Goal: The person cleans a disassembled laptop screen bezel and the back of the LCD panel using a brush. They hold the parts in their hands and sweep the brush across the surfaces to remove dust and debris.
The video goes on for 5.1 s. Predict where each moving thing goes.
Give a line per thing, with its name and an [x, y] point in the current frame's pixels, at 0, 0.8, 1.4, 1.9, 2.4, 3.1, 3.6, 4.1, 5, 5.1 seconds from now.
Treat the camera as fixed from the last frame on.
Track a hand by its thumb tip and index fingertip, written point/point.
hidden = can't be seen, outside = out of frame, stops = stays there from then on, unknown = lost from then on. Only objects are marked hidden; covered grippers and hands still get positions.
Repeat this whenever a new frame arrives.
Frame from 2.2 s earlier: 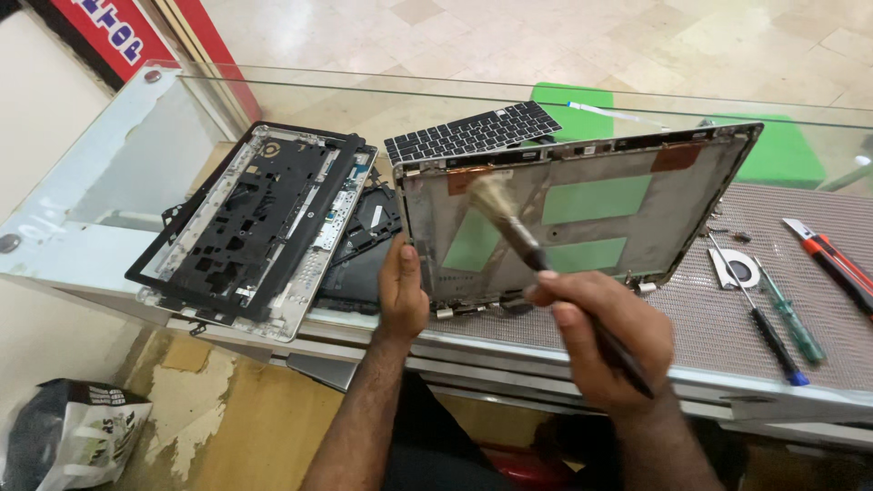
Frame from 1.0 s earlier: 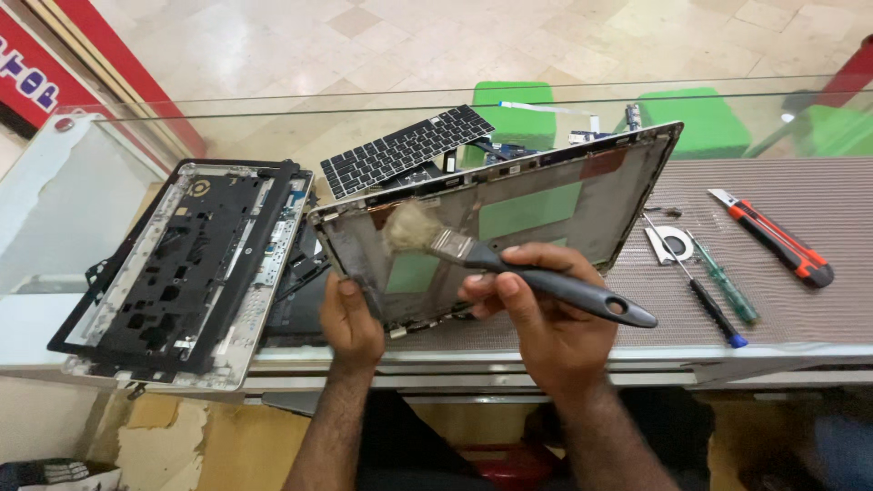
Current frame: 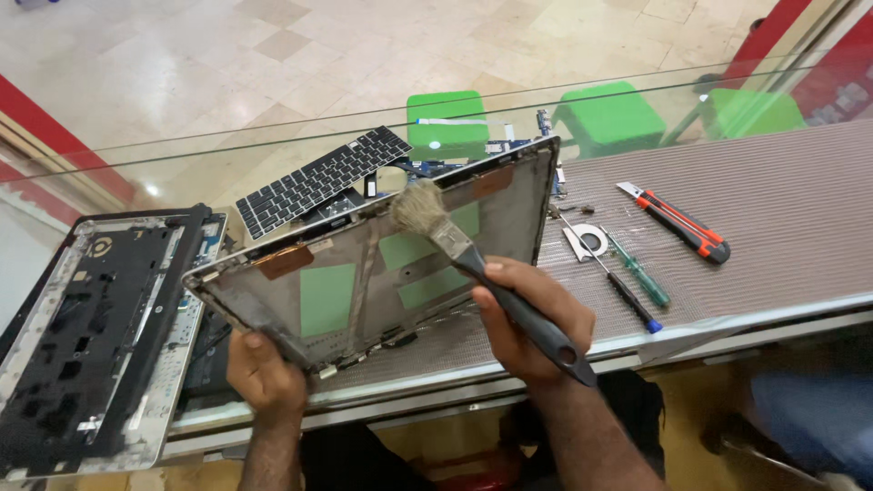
left hand: [253, 348]/[275, 343] [251, 340]/[273, 343] [254, 339]/[277, 341] [260, 329]/[294, 339] [268, 330]/[292, 349] [268, 335]/[295, 342] [246, 339]/[295, 316] [235, 381]/[270, 286] [224, 382]/[283, 296] [221, 382]/[283, 292]
right hand: [484, 300]/[494, 281] [622, 218]/[628, 213] [566, 222]/[571, 210] [362, 320]/[365, 301] [305, 338]/[313, 310] [280, 366]/[281, 342] [300, 354]/[300, 329] [292, 367]/[290, 357] [329, 367]/[324, 354] [322, 378]/[322, 367]

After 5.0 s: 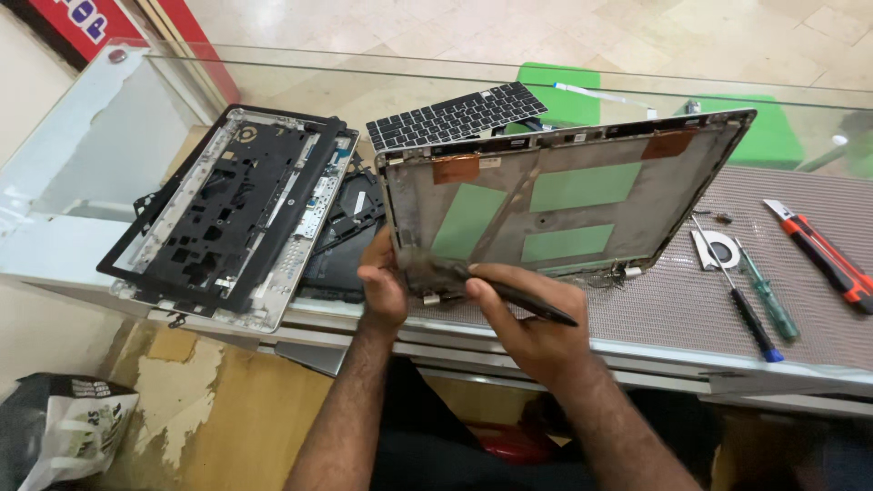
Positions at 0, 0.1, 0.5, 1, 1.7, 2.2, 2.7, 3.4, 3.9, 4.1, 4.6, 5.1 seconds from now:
left hand: [356, 279]/[412, 218] [356, 278]/[415, 214] [354, 280]/[410, 224] [369, 260]/[409, 228] [409, 240]/[407, 243] [409, 243]/[407, 235] [417, 240]/[411, 240] [416, 253]/[413, 255] [419, 250]/[416, 246] [419, 256]/[415, 246] [376, 284]/[409, 233] [374, 301]/[407, 231]
right hand: [473, 289]/[470, 277] [458, 299]/[457, 290] [477, 286]/[472, 275] [583, 236]/[580, 227] [768, 244]/[752, 253] [764, 257]/[755, 257] [720, 271]/[720, 266] [696, 252]/[692, 241] [555, 247]/[559, 224] [518, 265]/[519, 242] [464, 297]/[458, 271] [475, 320]/[470, 308]

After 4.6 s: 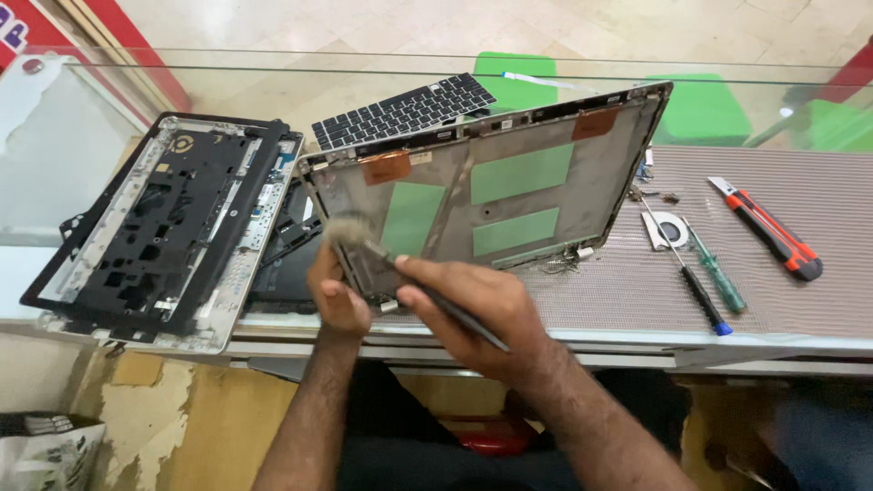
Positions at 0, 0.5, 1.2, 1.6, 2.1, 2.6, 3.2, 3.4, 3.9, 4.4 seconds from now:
left hand: [323, 291]/[358, 235] [321, 310]/[355, 233] [317, 291]/[357, 229] [317, 281]/[363, 233] [322, 275]/[360, 228] [329, 281]/[366, 241] [322, 278]/[365, 240] [330, 273]/[371, 238] [337, 266]/[371, 243] [342, 275]/[365, 259]
right hand: [400, 301]/[391, 275] [422, 321]/[416, 309] [466, 292]/[464, 279] [486, 311]/[473, 295] [519, 302]/[511, 286] [525, 322]/[521, 299] [566, 312]/[561, 299] [541, 344]/[534, 324] [546, 341]/[541, 323] [645, 286]/[641, 277]

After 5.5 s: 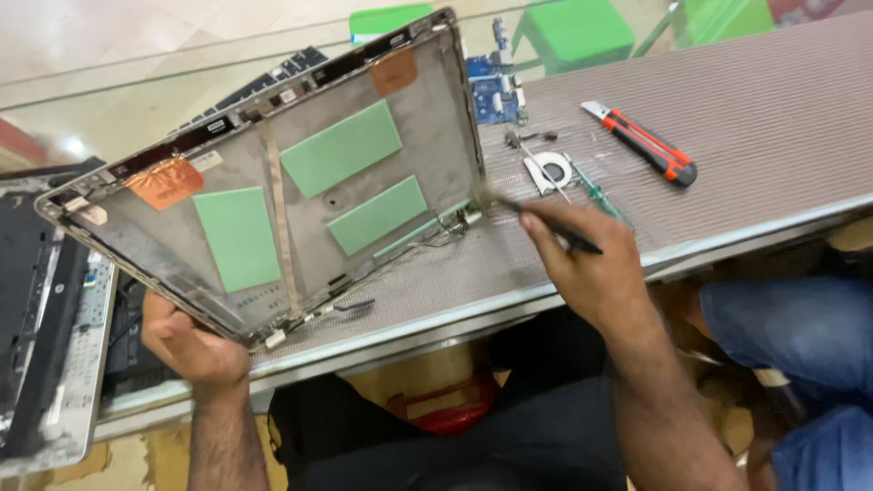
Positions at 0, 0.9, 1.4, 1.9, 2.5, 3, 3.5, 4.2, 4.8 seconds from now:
left hand: [163, 329]/[191, 259] [182, 310]/[199, 273] [186, 295]/[211, 320] [198, 275]/[224, 302] [209, 271]/[228, 302] [197, 274]/[225, 304] [185, 281]/[219, 313] [192, 281]/[222, 314] [173, 289]/[217, 316]
right hand: [528, 228]/[525, 214] [533, 207]/[531, 194] [522, 198]/[514, 175] [499, 184]/[494, 160] [418, 269]/[408, 243] [358, 357]/[336, 332] [370, 323]/[355, 307] [454, 259]/[447, 250] [349, 321]/[335, 307]

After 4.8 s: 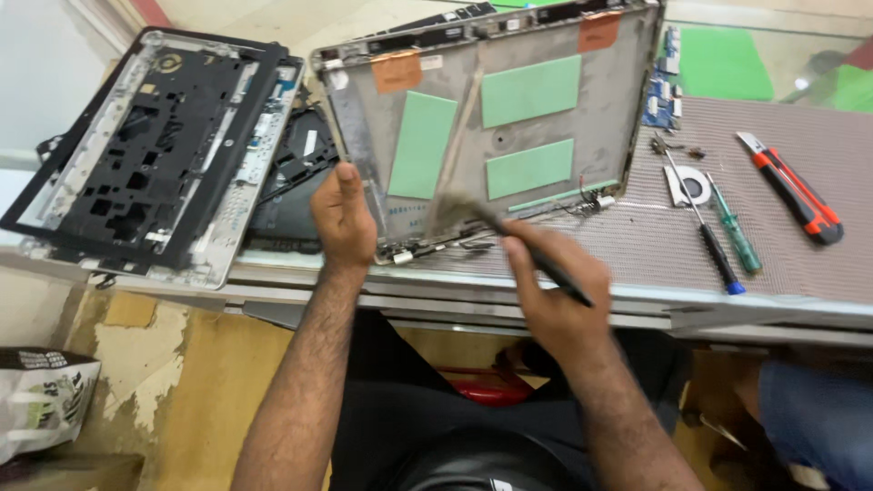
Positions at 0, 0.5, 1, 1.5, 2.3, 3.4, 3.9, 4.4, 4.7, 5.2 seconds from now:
left hand: [341, 178]/[360, 216] [338, 179]/[360, 219] [347, 164]/[372, 209] [337, 162]/[376, 199] [365, 176]/[362, 213] [386, 196]/[372, 194] [379, 200]/[370, 200] [381, 185]/[380, 186] [358, 193]/[364, 160] [354, 203]/[353, 174]
right hand: [508, 250]/[500, 234] [430, 296]/[424, 279] [428, 293]/[415, 277] [435, 279]/[426, 260] [681, 190]/[679, 178] [739, 188]/[742, 170] [740, 202]/[735, 185] [743, 247]/[737, 229] [755, 277]/[753, 248] [711, 232]/[697, 235]

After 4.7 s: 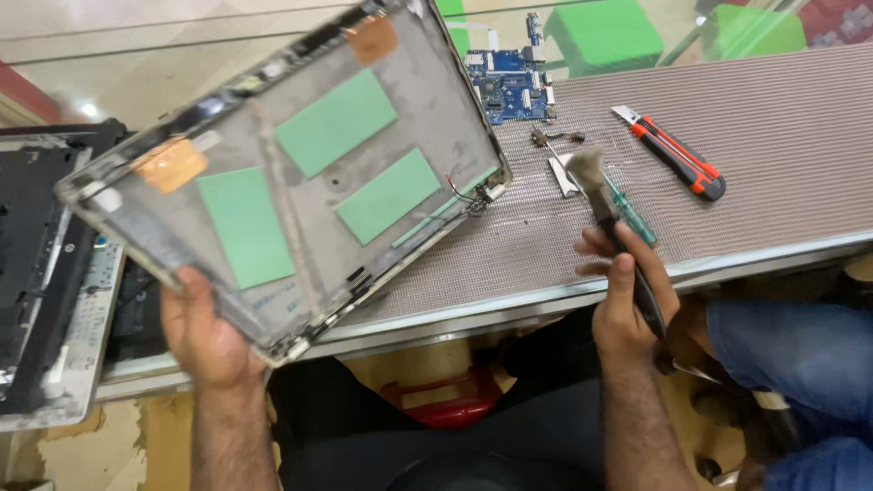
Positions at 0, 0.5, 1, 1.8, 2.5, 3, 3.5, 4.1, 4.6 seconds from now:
left hand: [191, 282]/[196, 241] [197, 290]/[200, 252] [206, 283]/[208, 250] [208, 284]/[219, 257] [209, 282]/[219, 252] [228, 286]/[247, 271] [234, 281]/[246, 253] stops
right hand: [627, 266]/[624, 234] [587, 222]/[577, 226] [574, 219]/[573, 239] [576, 215]/[592, 253] [582, 217]/[585, 222] [567, 217]/[571, 189] [430, 359]/[434, 349] [403, 343]/[408, 344] [406, 346]/[410, 340]

